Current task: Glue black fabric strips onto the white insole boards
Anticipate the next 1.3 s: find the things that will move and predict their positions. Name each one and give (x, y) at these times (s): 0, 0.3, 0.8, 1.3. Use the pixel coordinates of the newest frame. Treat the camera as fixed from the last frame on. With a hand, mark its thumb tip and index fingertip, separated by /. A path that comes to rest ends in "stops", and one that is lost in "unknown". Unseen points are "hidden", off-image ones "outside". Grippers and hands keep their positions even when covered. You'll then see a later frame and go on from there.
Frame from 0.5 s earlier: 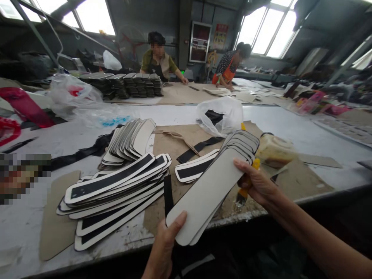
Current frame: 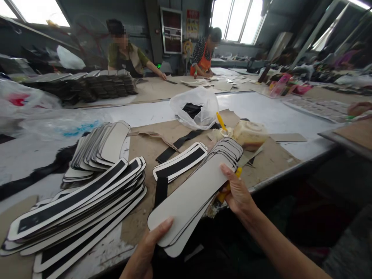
yellow-handled glue brush: (227, 188) (217, 197) (226, 199) (245, 186)
stack of white insole boards: (196, 198) (189, 196) (187, 199) (187, 199)
bunch of black fabric strips: (161, 194) (148, 190) (141, 190) (152, 183)
left hand: (171, 215)/(173, 209) (166, 207)/(162, 197) (163, 207)/(159, 198) (169, 199)/(162, 191)
right hand: (222, 165)/(222, 169) (223, 170)/(214, 165) (232, 172)/(225, 176) (226, 173)/(228, 176)

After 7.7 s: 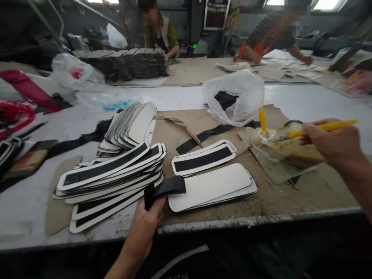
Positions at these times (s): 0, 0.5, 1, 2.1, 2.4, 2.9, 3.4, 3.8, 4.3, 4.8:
yellow-handled glue brush: (314, 130) (218, 189) (233, 189) (289, 182) (247, 208) (213, 234) (265, 233) (242, 186) (191, 181) (188, 182)
bunch of black fabric strips: hidden (147, 189) (154, 189) (152, 193) (141, 212) (181, 233) (199, 246) (140, 216) (151, 192) (155, 188)
black fabric strip: hidden hidden hidden hidden hidden hidden (234, 208) (237, 209) (202, 194) (202, 193)
right hand: (302, 126)/(304, 128) (217, 181)/(218, 184) (223, 183)/(227, 187) (269, 173)/(272, 178) (225, 199)/(221, 205) (184, 231)/(196, 233) (242, 203)/(244, 211) (222, 195)/(238, 200) (188, 193)/(199, 190) (186, 193)/(193, 191)

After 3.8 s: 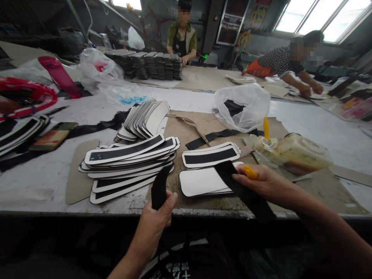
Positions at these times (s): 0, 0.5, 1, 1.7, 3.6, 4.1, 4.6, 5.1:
yellow-handled glue brush: (250, 173) (203, 170) (199, 171) (249, 162) (265, 157) (267, 166) (266, 180) (267, 176)
bunch of black fabric strips: (159, 191) (168, 175) (171, 173) (169, 174) (163, 176) (156, 179) (151, 179) (154, 181)
white insole board: (211, 180) (211, 180) (211, 180) (213, 178) (215, 174) (214, 177) (202, 185) (203, 188)
black fabric strip: (244, 191) (212, 181) (211, 182) (213, 178) (215, 174) (214, 177) (202, 184) (204, 187)
left hand: (177, 195)/(172, 199) (182, 180)/(178, 185) (186, 179)/(179, 185) (186, 180)/(177, 185) (182, 181)/(174, 184) (171, 183)/(170, 183) (172, 185)/(169, 184) (178, 186)/(171, 187)
right hand: (233, 179)/(245, 185) (200, 180)/(209, 178) (197, 179)/(203, 180) (239, 165)/(245, 168) (251, 155)/(252, 162) (251, 156)/(252, 163) (244, 166)/(252, 176) (249, 171)/(256, 179)

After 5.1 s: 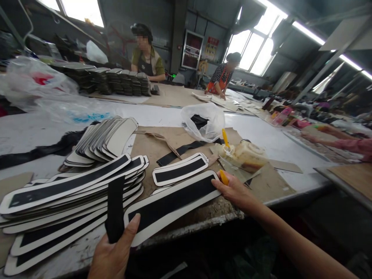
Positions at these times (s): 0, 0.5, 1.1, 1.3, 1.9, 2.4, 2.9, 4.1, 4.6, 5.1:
yellow-handled glue brush: (226, 181) (230, 184) (228, 199) (229, 198) (228, 196) (220, 197) (221, 184) (161, 161) (199, 168) (187, 190)
bunch of black fabric strips: (115, 213) (118, 209) (112, 211) (113, 210) (112, 220) (108, 217) (104, 208) outside (83, 205) (141, 200)
white insole board: (173, 206) (177, 205) (186, 205) (185, 205) (193, 194) (181, 203) (172, 205) (111, 167) (97, 177) (97, 177)
black fabric strip: (173, 205) (177, 205) (186, 204) (185, 204) (193, 194) (181, 202) (172, 204) (111, 167) (97, 177) (97, 177)
left hand: (144, 212)/(138, 214) (145, 209)/(138, 205) (141, 211)/(136, 202) (139, 212)/(136, 204) (134, 214)/(129, 229) (134, 216)/(124, 231) (133, 213)/(128, 209) (11, 182)/outside (103, 206)/(103, 212) (156, 204)/(151, 204)
right hand: (213, 180)/(218, 185) (214, 178)/(222, 182) (218, 179)/(223, 184) (217, 181)/(221, 187) (214, 181)/(219, 188) (209, 182)/(211, 188) (203, 183)/(212, 188) (136, 147)/(148, 159) (200, 149)/(192, 165) (182, 183)/(184, 186)

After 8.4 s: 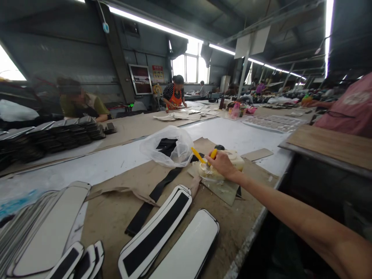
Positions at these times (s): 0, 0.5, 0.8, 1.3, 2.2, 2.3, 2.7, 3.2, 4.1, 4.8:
yellow-handled glue brush: (212, 157) (202, 243) outside (210, 243) (239, 223) (232, 252) outside outside outside outside
right hand: (207, 156)/(209, 158) (196, 236)/(197, 234) outside (199, 241)/(205, 240) (228, 222)/(228, 225) (214, 255)/(217, 261) outside outside outside outside

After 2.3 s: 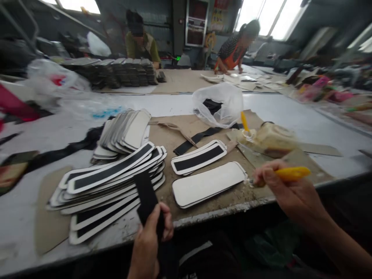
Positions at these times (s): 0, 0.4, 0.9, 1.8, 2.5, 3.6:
yellow-handled glue brush: (278, 176) (201, 200) (234, 201) (190, 179) (186, 179) (212, 171)
bunch of black fabric strips: (149, 203) (176, 217) (198, 236) (161, 199) (161, 195) (160, 191)
white insole board: (209, 184) (209, 184) (209, 184) (209, 184) (209, 184) (199, 183)
black fabric strip: hidden (177, 201) (213, 198) (202, 190) (203, 188) (201, 182)
left hand: (162, 204)/(167, 210) (188, 218)/(196, 229) (206, 235)/(210, 246) (178, 194)/(172, 198) (179, 190)/(172, 196) (178, 185)/(171, 188)
right hand: (260, 171)/(256, 179) (179, 203)/(188, 202) (218, 183)/(220, 190) (190, 191)/(197, 190) (187, 190)/(191, 188) (212, 180)/(215, 177)

